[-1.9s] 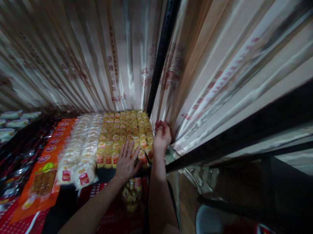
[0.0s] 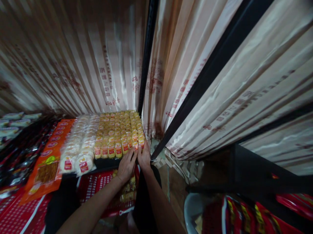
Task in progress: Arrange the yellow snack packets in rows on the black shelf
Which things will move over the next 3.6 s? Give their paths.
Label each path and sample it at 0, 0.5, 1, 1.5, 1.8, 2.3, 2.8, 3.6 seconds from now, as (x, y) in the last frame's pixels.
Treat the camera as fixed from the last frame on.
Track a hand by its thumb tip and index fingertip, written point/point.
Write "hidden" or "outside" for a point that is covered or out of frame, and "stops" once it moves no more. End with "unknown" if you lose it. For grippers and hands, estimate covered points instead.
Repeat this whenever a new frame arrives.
left hand: (133, 160)/(138, 151) (133, 162)/(137, 154) (134, 162)/(137, 154) (134, 163)/(138, 156) (135, 162)/(138, 154) (137, 153)/(136, 146) stops
right hand: (140, 146)/(144, 140) (142, 152)/(147, 142) (138, 158)/(141, 149) (141, 156)/(144, 147) (142, 152)/(145, 144) stops

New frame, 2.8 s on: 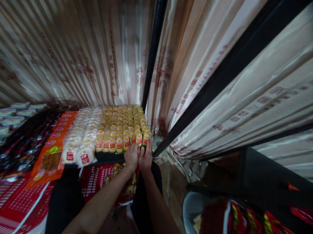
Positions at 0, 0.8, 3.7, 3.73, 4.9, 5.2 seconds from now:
yellow snack packet: hidden hidden (111, 177) (111, 177) (130, 149) (132, 147)
left hand: (138, 148)/(138, 149) (138, 149)/(139, 147) (107, 179)/(106, 175) (107, 180)/(106, 177) (130, 152)/(130, 152) (130, 149)/(129, 145)
right hand: (144, 148)/(148, 140) (142, 148)/(148, 139) (113, 174)/(110, 178) (114, 174)/(111, 177) (134, 154)/(135, 146) (135, 155)/(133, 149)

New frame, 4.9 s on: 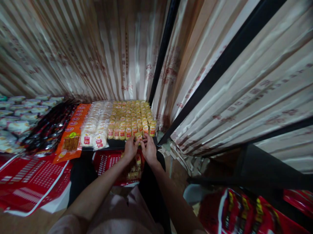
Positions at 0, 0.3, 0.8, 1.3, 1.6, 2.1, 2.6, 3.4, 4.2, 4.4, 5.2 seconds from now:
yellow snack packet: (139, 137) (140, 136) (143, 137) (144, 138) (145, 138) (145, 137) (146, 137) (146, 136) (143, 139) stops
left hand: (139, 140)/(139, 140) (139, 138)/(138, 135) (136, 138)/(139, 134) (138, 139)/(142, 133) (140, 135)/(143, 130) (141, 131)/(144, 128) (143, 128)/(145, 124) (142, 125)/(144, 121) (138, 140)/(142, 133) stops

